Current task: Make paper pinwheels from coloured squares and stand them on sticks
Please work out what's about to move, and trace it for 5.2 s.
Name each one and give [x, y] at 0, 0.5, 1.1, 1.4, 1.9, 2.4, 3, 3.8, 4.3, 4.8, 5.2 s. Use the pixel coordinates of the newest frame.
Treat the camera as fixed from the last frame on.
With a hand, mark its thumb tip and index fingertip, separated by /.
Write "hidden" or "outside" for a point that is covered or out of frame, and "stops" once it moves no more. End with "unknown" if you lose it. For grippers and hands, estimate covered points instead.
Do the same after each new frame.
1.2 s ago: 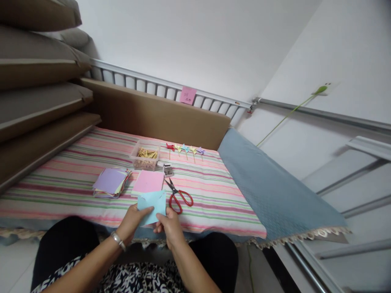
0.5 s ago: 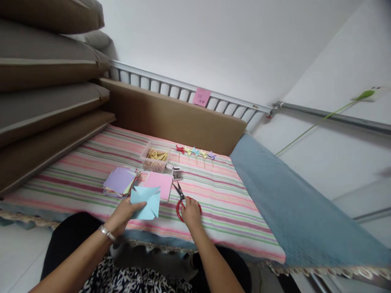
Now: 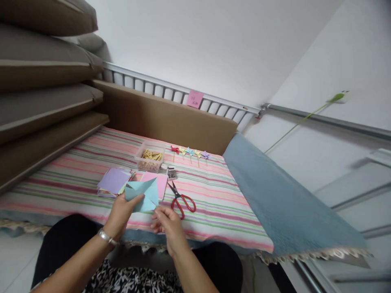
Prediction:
light blue paper square: [143, 196] [147, 201] [149, 202] [147, 203] [146, 202] [145, 202] [156, 222] [152, 231] [151, 232] [150, 226] [148, 226]
left hand: [144, 194]/[143, 192] [147, 198]/[146, 196] [150, 201]/[149, 196] [149, 201]/[148, 197] [149, 206]/[150, 200] [149, 205]/[150, 201] [151, 221]/[153, 217] [147, 230]/[154, 225] [147, 233]/[153, 225] [137, 216]/[145, 207] [153, 215]/[152, 215]
right hand: [157, 209]/[154, 211] [157, 212]/[158, 214] [159, 217]/[161, 213] [157, 217]/[157, 211] [156, 216]/[159, 219] [159, 215]/[158, 211] [160, 213]/[163, 212] [158, 211]/[160, 207] [161, 206]/[160, 209] [163, 207]/[161, 210] [158, 215]/[154, 217]

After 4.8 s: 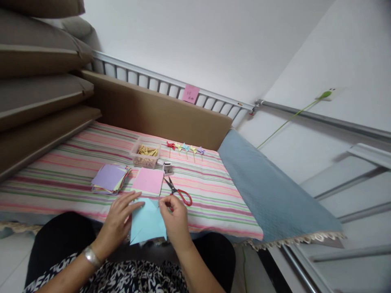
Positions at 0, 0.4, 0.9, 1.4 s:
left hand: [135, 212]/[142, 202] [151, 210]/[150, 209] [147, 209]/[147, 213] [146, 209]/[144, 217]
right hand: [161, 202]/[159, 205] [156, 209]/[152, 212] [157, 213]/[152, 215] [154, 215]/[151, 215]

